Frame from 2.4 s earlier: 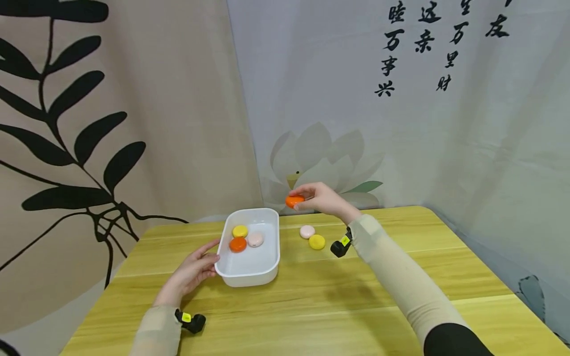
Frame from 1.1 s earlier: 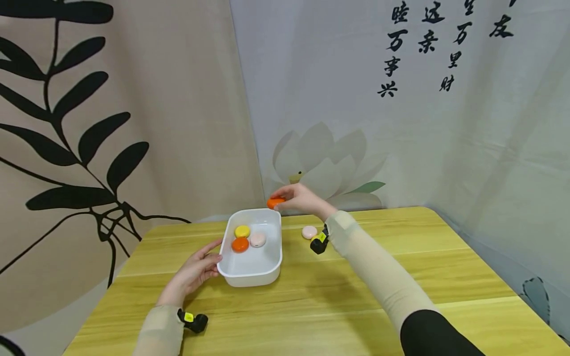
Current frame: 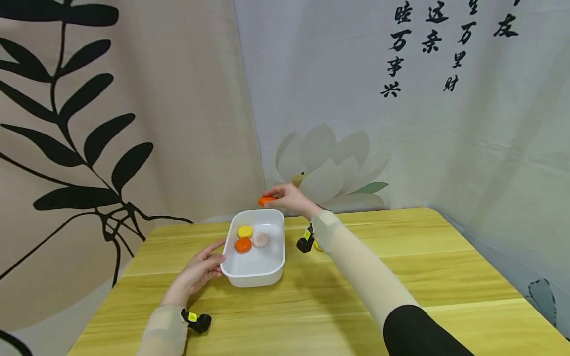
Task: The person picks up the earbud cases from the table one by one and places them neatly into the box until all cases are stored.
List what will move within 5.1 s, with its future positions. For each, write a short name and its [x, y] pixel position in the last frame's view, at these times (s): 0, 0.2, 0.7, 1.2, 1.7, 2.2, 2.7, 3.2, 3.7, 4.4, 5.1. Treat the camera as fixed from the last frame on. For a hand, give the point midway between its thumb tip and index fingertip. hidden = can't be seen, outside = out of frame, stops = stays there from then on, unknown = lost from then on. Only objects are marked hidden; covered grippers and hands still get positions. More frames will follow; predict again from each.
orange round earbud case: [267, 201] [266, 202] [264, 204] [263, 203] [258, 205] [258, 208] [260, 213] [259, 219] [263, 229] stops
right hand: [258, 202] [257, 202] [256, 204] [256, 203] [250, 205] [251, 208] [252, 214] [253, 219] [256, 214] [275, 201] [307, 218]

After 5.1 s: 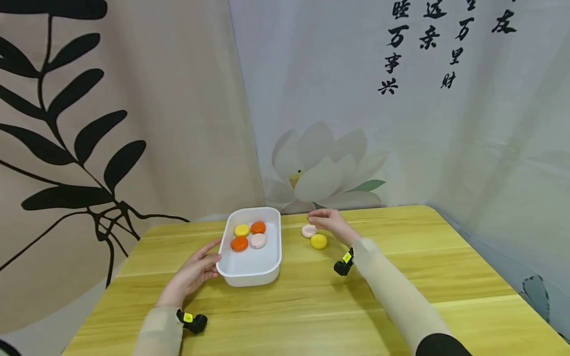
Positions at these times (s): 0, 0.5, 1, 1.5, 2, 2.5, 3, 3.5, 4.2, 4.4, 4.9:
yellow round earbud case: [319, 241] [319, 241] [320, 241] [320, 240] [320, 240] [320, 240] [321, 238] [323, 236] [325, 230] [326, 231] [329, 227]
right hand: [304, 217] [314, 225] [312, 235] [310, 238] [310, 239] [311, 239] [311, 238] [313, 234] [315, 230] [318, 230] [320, 226]

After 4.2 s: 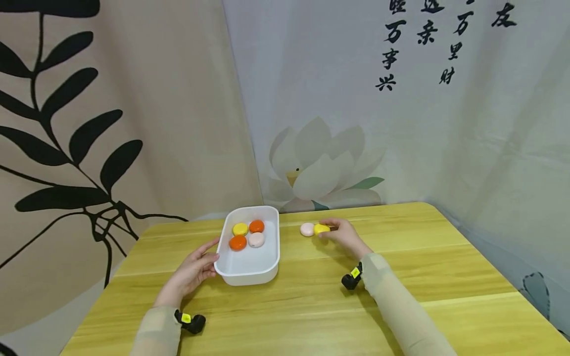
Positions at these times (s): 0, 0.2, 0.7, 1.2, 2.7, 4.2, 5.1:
yellow round earbud case: [322, 228] [324, 229] [327, 226] [327, 221] [331, 208] [326, 198] [318, 193]
right hand: [313, 228] [316, 228] [318, 225] [319, 220] [322, 208] [317, 198] [310, 193]

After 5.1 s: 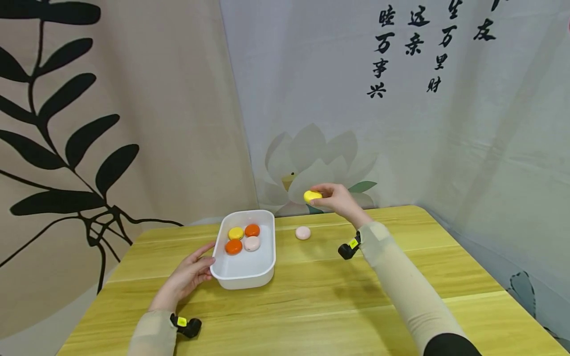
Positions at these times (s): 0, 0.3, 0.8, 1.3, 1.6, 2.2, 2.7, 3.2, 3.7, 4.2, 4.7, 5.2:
yellow round earbud case: [313, 196] [311, 193] [307, 190] [300, 187] [296, 186] [281, 191] [273, 194] [265, 197] [260, 201] [252, 207] [246, 212] [239, 217]
right hand: [305, 196] [303, 193] [298, 190] [292, 186] [288, 186] [274, 192] [265, 194] [257, 198] [252, 202] [244, 207] [238, 213] [231, 219]

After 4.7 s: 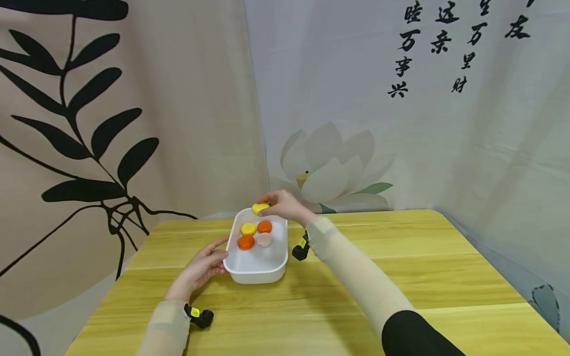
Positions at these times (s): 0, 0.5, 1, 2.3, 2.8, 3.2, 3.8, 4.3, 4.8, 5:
yellow round earbud case: [261, 209] [254, 214] [250, 220] [246, 239] [247, 242] [248, 245] [244, 264] stops
right hand: [253, 209] [245, 215] [241, 221] [238, 239] [240, 244] [240, 245] [241, 238] [255, 218] [288, 205] [298, 207]

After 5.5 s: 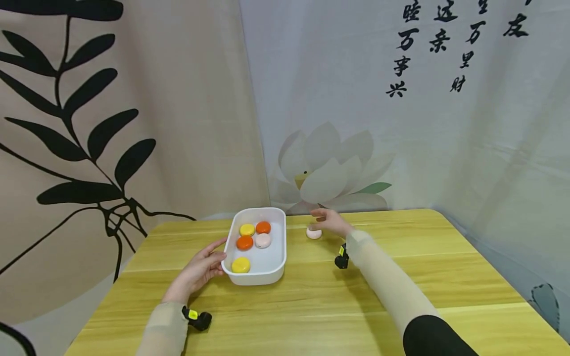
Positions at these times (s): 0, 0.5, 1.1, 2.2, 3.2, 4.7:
pale pink round earbud case: [313, 232] [313, 232] [314, 232] [318, 226] [322, 218] [322, 203]
right hand: [305, 219] [305, 226] [305, 231] [308, 225] [312, 218] [313, 203]

